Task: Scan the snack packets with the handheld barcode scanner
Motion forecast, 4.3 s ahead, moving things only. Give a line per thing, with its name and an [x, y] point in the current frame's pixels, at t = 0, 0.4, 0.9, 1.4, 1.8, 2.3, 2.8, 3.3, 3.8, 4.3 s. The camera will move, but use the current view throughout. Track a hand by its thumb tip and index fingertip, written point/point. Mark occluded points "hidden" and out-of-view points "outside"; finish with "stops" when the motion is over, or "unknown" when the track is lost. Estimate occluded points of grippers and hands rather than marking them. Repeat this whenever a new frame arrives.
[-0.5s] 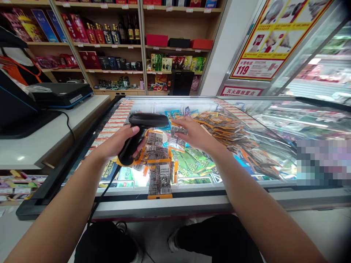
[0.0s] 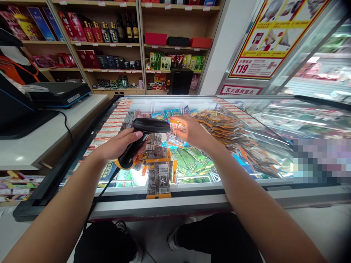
black handheld barcode scanner: [143, 134] [142, 132] [137, 126] [128, 120] [131, 123] [149, 138] [147, 136] [132, 122] [136, 124] [143, 132]
orange-edged snack packet: [177, 129] [178, 129] [194, 126] hidden hidden hidden hidden hidden hidden hidden
orange-edged snack packet: [154, 141] [154, 141] [154, 141] [155, 147] [163, 139] [185, 119] [184, 117] [190, 130] [192, 132] hidden
orange-edged snack packet: hidden hidden hidden hidden hidden hidden hidden [154, 140] [156, 139] [171, 124]
left hand: [143, 133]/[140, 151] [143, 131]/[141, 146] [138, 123]/[139, 135] [127, 114]/[133, 124] [132, 118]/[135, 129] [151, 138]/[148, 150] [150, 137]/[145, 149] [135, 118]/[137, 128] [139, 121]/[138, 132] [147, 132]/[141, 144]
right hand: [175, 130]/[168, 119] [176, 129]/[170, 118] [196, 121]/[194, 113] [151, 164]/[151, 146] [161, 138]/[164, 135] [177, 116]/[184, 120] [182, 114]/[184, 116] [177, 123]/[177, 116] [149, 143]/[158, 133] [166, 123]/[168, 115]

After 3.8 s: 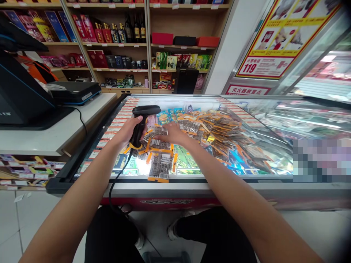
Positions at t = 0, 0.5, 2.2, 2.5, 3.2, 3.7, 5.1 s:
black handheld barcode scanner: [143, 119] [149, 127] [145, 122] [152, 130] [152, 127] [142, 118] [152, 130]
orange-edged snack packet: [160, 133] [173, 120] hidden hidden hidden hidden hidden
orange-edged snack packet: [160, 145] [160, 145] [167, 130] [181, 113] [185, 111] hidden hidden
orange-edged snack packet: [160, 167] [160, 167] [160, 167] [160, 167] [160, 167] [160, 167] [192, 114]
left hand: [146, 117]/[144, 126] [152, 126]/[147, 137] [147, 121]/[146, 128] [155, 131]/[148, 142] [154, 131]/[148, 139] [145, 119]/[143, 125] [155, 133]/[147, 140]
right hand: [153, 137]/[161, 129] [169, 120]/[171, 113] [169, 129]/[171, 130] [177, 117]/[182, 118] [189, 114]/[191, 110] [170, 131]/[171, 130] [203, 105]/[203, 106]

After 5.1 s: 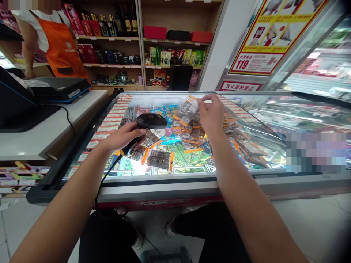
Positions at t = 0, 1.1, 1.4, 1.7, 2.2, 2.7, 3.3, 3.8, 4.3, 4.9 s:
black handheld barcode scanner: [145, 128] [138, 117] [149, 130] [150, 129] [143, 123] [135, 114] [139, 119] [137, 118] [137, 117] [128, 111]
orange-edged snack packet: [188, 110] [200, 119] hidden hidden hidden hidden hidden hidden hidden hidden
orange-edged snack packet: [160, 159] [168, 126] [179, 110] [180, 109] [209, 111] [207, 115] hidden hidden hidden hidden
orange-edged snack packet: [150, 139] [150, 139] [150, 139] [150, 139] [150, 139] [146, 138] [166, 118] [172, 107] [213, 110] hidden
left hand: [149, 131]/[141, 140] [140, 119]/[139, 126] [151, 134]/[144, 141] [152, 135]/[145, 143] [145, 126]/[141, 136] [138, 114]/[137, 122] [141, 118]/[141, 127] [141, 117]/[139, 129] [140, 116]/[139, 126] [130, 106]/[133, 120]
right hand: [199, 100]/[199, 102] [165, 121]/[169, 123] [179, 103]/[180, 104] [179, 104]/[179, 101] [214, 105]/[225, 98] [147, 132]/[150, 126] [161, 118]/[167, 115] [173, 109]/[181, 98] [207, 106]/[206, 100] [140, 158]/[139, 137]

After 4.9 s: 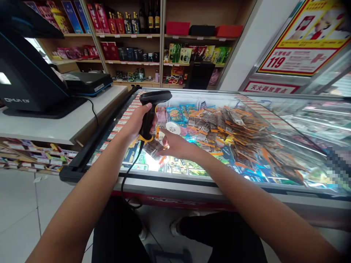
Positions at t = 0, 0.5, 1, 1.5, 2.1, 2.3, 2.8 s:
black handheld barcode scanner: [151, 107] [163, 118] [162, 116] [156, 109] [151, 104] [149, 105] [164, 118]
orange-edged snack packet: [154, 148] [196, 107] [194, 110] [202, 107] hidden hidden hidden
orange-edged snack packet: hidden [158, 138] [158, 138] [158, 138] [158, 138] [157, 137] [196, 106]
left hand: [154, 101]/[154, 116] [165, 117]/[161, 129] [166, 115]/[162, 128] [160, 108]/[161, 116] [154, 100]/[155, 112] [153, 100]/[154, 112] [166, 120]/[161, 130]
right hand: [156, 154]/[156, 134] [192, 111]/[193, 109] [190, 114]/[191, 112] [204, 108]/[209, 96] [165, 129]/[162, 122] [151, 145]/[151, 132] [186, 109]/[190, 110]

